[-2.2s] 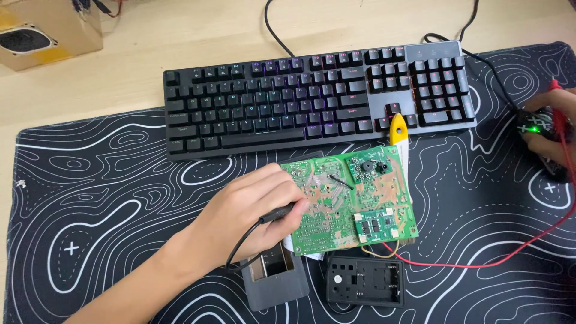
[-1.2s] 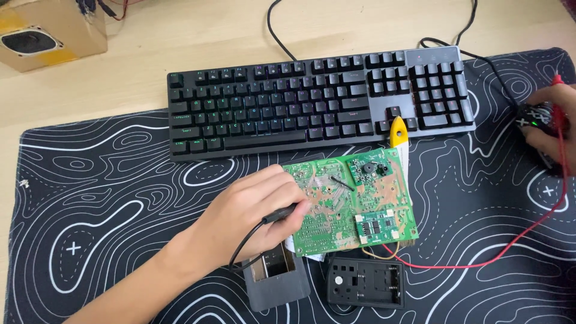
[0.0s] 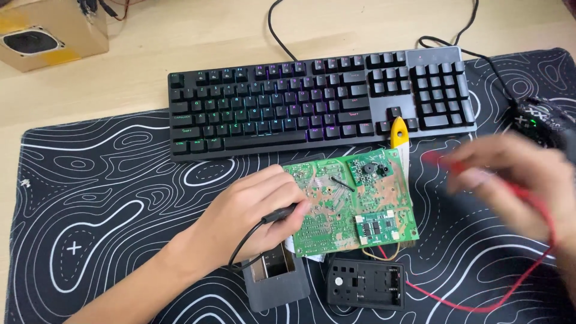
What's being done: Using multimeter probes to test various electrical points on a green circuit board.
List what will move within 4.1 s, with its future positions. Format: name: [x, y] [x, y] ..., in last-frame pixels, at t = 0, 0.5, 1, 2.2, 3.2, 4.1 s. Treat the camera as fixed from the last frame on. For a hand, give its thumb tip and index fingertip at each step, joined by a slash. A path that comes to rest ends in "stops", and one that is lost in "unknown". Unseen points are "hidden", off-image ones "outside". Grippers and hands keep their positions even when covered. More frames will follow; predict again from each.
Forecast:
red multimeter probe: [472, 172] [448, 185] [450, 184] [473, 166] [462, 188] [431, 193]
right hand: [465, 174]/[453, 159] [431, 192]/[421, 186] [433, 188]/[424, 192] [449, 166]/[447, 158] [437, 193]/[435, 184] [415, 199]/[404, 194]

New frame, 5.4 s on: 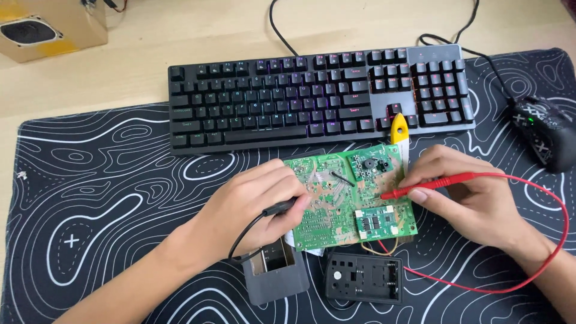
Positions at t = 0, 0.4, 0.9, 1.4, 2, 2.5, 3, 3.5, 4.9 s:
red multimeter probe: [428, 185] [431, 184] [427, 188] [432, 182] [431, 191] [436, 186] [451, 180] [458, 167] [425, 203]
right hand: [411, 191]/[404, 185] [414, 188]/[406, 184] [412, 197]/[399, 188] [415, 190]/[403, 185] [413, 199]/[400, 193] [418, 191]/[406, 188] [429, 182]/[420, 178] [433, 167]/[428, 158] [404, 210]/[393, 196]

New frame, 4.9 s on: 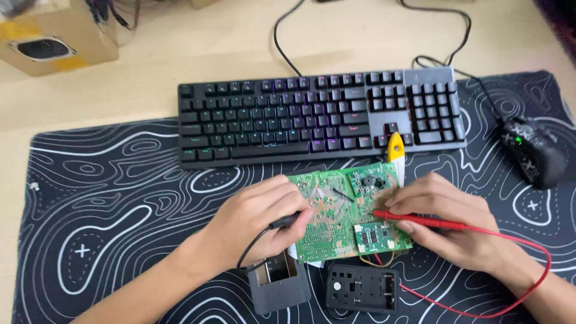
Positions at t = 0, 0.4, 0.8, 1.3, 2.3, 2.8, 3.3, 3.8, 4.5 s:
red multimeter probe: [419, 221] [424, 216] [428, 211] [439, 203] [432, 205] [435, 203] [423, 212] [433, 201] [446, 197]
right hand: [400, 227]/[390, 213] [405, 221]/[396, 211] [410, 214]/[401, 207] [419, 205]/[412, 200] [414, 209]/[404, 203] [419, 204]/[407, 199] [406, 216]/[395, 209] [417, 203]/[407, 198] [427, 196]/[418, 196]

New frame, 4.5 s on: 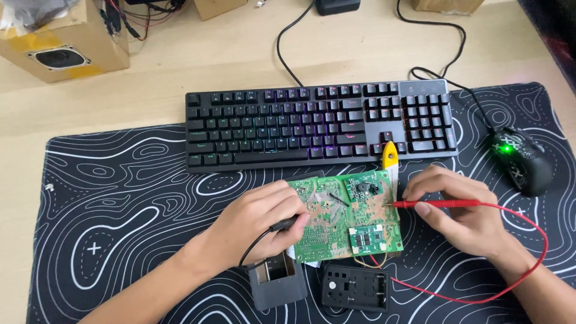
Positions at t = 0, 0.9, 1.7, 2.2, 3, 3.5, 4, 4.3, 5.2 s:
red multimeter probe: [435, 203] [421, 220] [441, 204] [426, 208] [420, 212] [415, 213] [422, 209] [428, 205] [435, 187]
right hand: [417, 202]/[409, 202] [401, 225]/[393, 220] [423, 202]/[417, 203] [408, 210]/[402, 205] [404, 214]/[396, 208] [400, 216]/[391, 210] [407, 211]/[399, 205] [413, 205]/[405, 201] [418, 184]/[415, 182]

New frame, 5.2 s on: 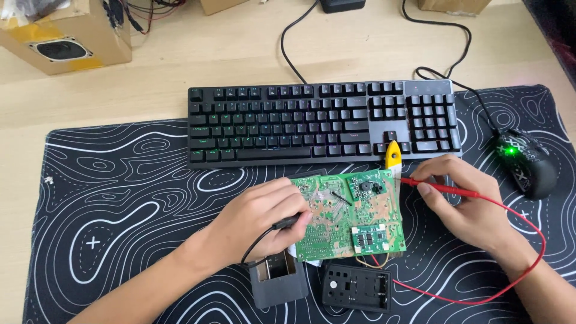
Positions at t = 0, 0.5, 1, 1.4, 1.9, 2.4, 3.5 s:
red multimeter probe: [439, 187] [447, 195] [424, 213] [423, 216] [413, 215] [417, 212] [416, 212]
right hand: [421, 184]/[418, 181] [427, 190]/[423, 185] [406, 213]/[400, 207] [405, 217]/[396, 212] [400, 219]/[389, 210] [402, 214]/[394, 206] [400, 217]/[391, 203]

